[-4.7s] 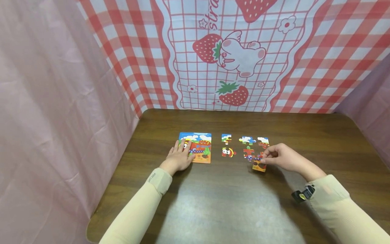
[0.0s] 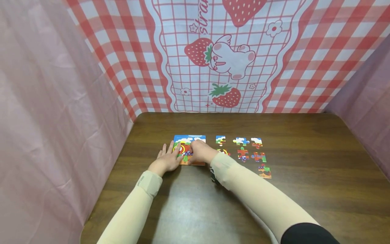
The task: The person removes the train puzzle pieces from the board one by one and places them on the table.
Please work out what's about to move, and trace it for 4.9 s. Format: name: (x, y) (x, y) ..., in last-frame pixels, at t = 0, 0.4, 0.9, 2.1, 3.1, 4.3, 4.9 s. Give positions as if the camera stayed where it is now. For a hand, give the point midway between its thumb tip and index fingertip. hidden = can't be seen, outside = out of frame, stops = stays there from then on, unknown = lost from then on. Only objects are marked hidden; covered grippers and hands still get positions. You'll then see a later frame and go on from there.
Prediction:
orange edge puzzle piece with wheels: (188, 160) (188, 160) (187, 160) (189, 157) (237, 162) (243, 168) (245, 169)
right hand: (194, 160) (194, 158) (194, 158) (198, 153) (243, 159) (248, 166) (250, 169)

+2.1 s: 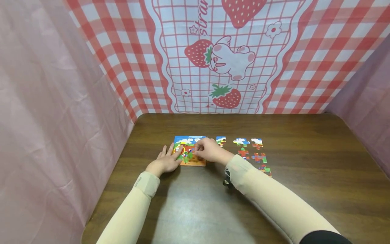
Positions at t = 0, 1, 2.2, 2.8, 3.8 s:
orange edge puzzle piece with wheels: (190, 157) (238, 163) (244, 169) stops
right hand: (198, 153) (243, 159) (249, 167) (250, 169) (249, 170)

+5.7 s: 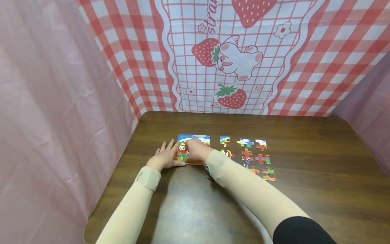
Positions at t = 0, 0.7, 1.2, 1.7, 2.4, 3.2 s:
green and red corner puzzle piece: (182, 157) (181, 157) (182, 155) (194, 150) (225, 162) hidden
right hand: (190, 157) (189, 154) (188, 151) (200, 146) (230, 158) unknown

